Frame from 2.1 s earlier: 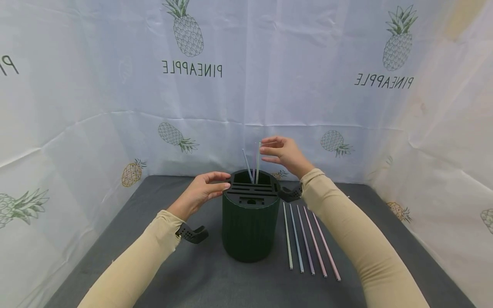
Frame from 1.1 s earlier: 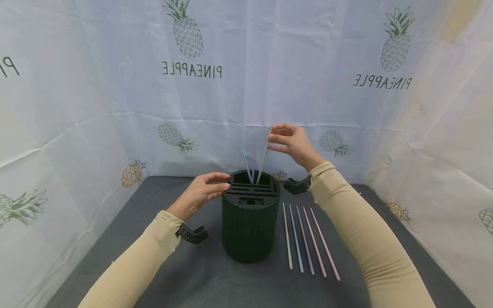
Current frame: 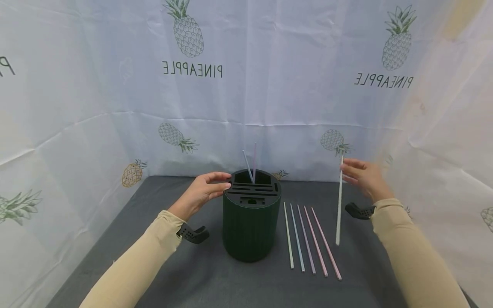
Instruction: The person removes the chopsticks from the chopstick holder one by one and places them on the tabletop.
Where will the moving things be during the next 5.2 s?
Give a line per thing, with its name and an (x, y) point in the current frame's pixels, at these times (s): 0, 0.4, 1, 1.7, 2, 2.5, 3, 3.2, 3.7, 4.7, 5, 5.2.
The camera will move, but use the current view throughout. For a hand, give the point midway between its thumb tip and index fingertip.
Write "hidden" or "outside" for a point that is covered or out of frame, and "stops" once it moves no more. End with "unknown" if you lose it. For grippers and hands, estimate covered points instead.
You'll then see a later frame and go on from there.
pale green chopstick: (340, 201) (343, 239) (338, 246) stops
lavender chopstick: (255, 165) (255, 165) (255, 165) (255, 165) (255, 165) (255, 165) (255, 165) (255, 165) (255, 165) (257, 165) (267, 154) (278, 145)
right hand: (344, 165) (336, 204) (325, 217) (324, 219) (323, 219) (324, 214) (319, 160) (303, 142) (266, 133) (258, 147) (273, 128) (290, 114)

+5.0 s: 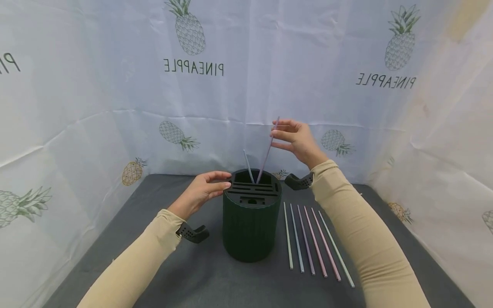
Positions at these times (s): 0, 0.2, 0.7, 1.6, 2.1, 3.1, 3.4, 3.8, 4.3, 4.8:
lavender chopstick: (267, 153) (279, 144) (321, 146) (348, 235) (351, 247) (344, 250) (345, 251) (351, 258) stops
right hand: (274, 127) (291, 113) (347, 113) (345, 202) (342, 216) (331, 223) (330, 222) (332, 218) (323, 164) (277, 141)

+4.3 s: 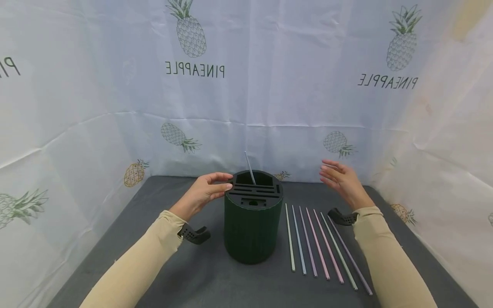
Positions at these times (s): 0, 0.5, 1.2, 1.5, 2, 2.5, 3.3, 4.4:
light blue chopstick: (250, 169) (250, 169) (250, 169) (250, 168) (260, 157) (303, 124) (362, 204) (355, 246)
right hand: (324, 165) (278, 142) (249, 163) (247, 169) (259, 144) (318, 93) (361, 172) (343, 228)

